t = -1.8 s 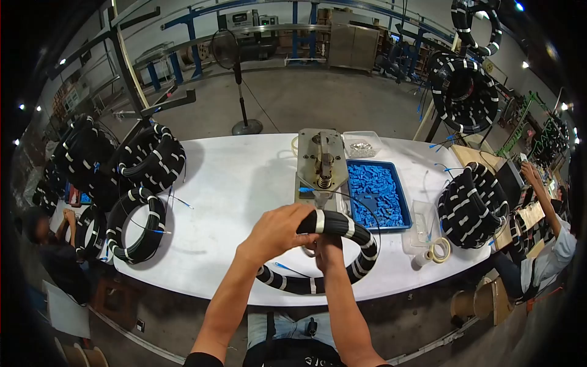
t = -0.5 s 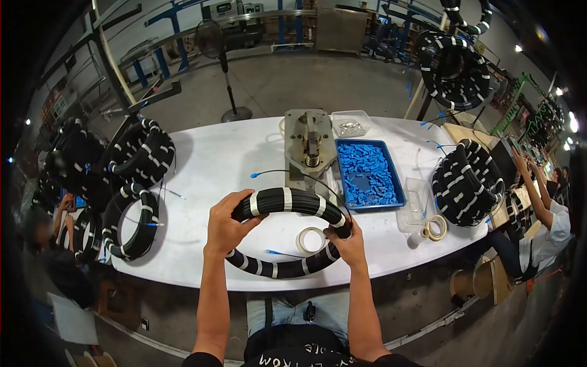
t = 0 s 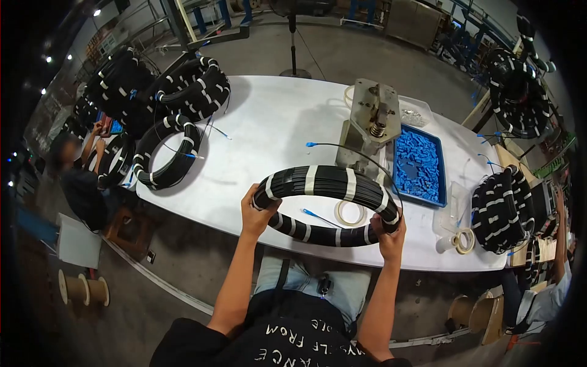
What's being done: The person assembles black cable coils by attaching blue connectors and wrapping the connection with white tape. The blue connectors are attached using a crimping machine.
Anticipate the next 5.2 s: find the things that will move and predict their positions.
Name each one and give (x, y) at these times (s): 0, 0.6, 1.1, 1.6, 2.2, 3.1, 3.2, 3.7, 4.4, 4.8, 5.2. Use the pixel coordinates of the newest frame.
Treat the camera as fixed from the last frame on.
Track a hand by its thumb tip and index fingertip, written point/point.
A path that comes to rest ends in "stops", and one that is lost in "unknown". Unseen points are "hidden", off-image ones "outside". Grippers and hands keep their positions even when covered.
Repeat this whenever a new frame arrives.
black cable coil with white tape bands: (327, 206) (343, 214) (419, 168) (501, 106) hidden hidden hidden hidden hidden hidden hidden
left hand: (280, 200)/(273, 191) (294, 212)/(289, 209) unknown
right hand: (371, 222)/(383, 206) (378, 232)/(386, 222) unknown

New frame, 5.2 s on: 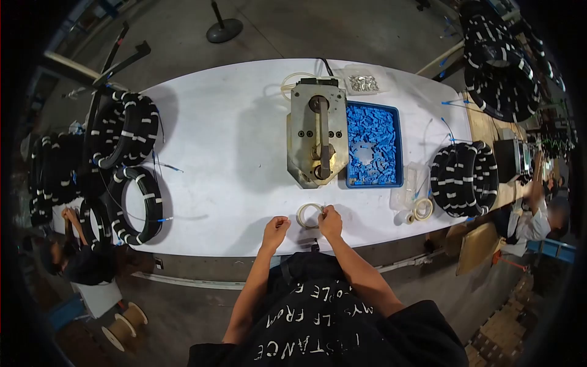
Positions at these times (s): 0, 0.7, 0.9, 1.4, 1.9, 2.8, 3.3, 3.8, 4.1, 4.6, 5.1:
thin white tape roll: (310, 217) (350, 219) (374, 230) (427, 229) (424, 211) stops
small clear film roll: (404, 218) (404, 218) (404, 218) (404, 218) (404, 219) (404, 225) (414, 232) (426, 219) (425, 219) (433, 222) (431, 220)
left hand: (288, 222)/(288, 220) (336, 216)/(334, 210) (365, 229)/(364, 220) (422, 236)/(421, 223) (415, 218)/(413, 216) (410, 225)/(413, 217) (422, 229)/(421, 225) (413, 207)/(413, 203) (417, 201)/(416, 199) (422, 209)/(427, 199) (349, 237)/(345, 232)
right hand: (318, 215)/(325, 211) (353, 231)/(357, 222) (373, 240)/(376, 234) (424, 236)/(426, 233) (425, 219)/(430, 219) (412, 229)/(414, 219) (423, 234)/(423, 226) (430, 221)/(440, 215) (428, 222)/(439, 216) (431, 224)/(446, 219) (363, 228)/(361, 221)

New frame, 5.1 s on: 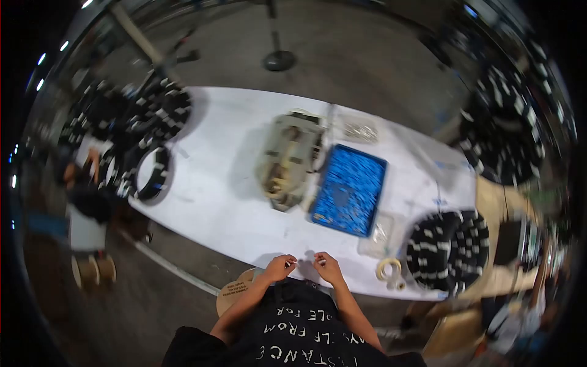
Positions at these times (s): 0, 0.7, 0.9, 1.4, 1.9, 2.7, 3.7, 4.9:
black cable coil with white tape bands: (151, 173) (151, 173) (151, 173) (151, 170) (154, 170) (208, 225) (234, 239) (248, 244)
left hand: (296, 265)/(295, 260) (194, 214)/(198, 213) (154, 210)/(156, 209) (132, 184)/(122, 186) (132, 187)/(124, 186) (177, 239)/(168, 235) (236, 212)/(234, 193) (231, 217)/(221, 208)
right hand: (312, 263)/(314, 256) (209, 217)/(212, 214) (184, 197)/(188, 196) (153, 159)/(169, 148) (162, 164)/(169, 147) (225, 221)/(232, 203) (257, 236)/(261, 216) (280, 229)/(282, 229)

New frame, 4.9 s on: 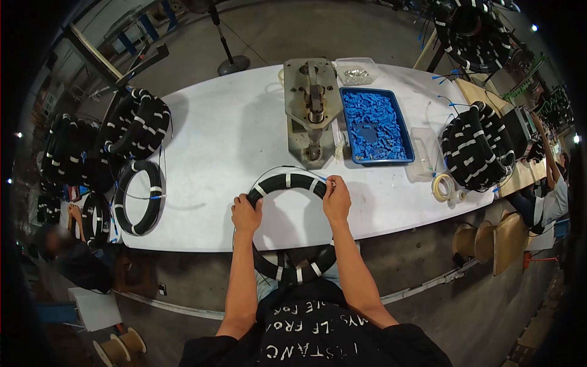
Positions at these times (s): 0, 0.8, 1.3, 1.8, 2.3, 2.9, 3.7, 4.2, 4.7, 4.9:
black cable coil with white tape bands: (292, 228) (301, 217) (298, 218) stops
left hand: (261, 200)/(244, 195) (302, 161)/(301, 162) (304, 152)/(297, 161) stops
right hand: (330, 181)/(331, 181) (320, 160)/(322, 158) (320, 162)/(323, 163) (320, 153)/(319, 155) stops

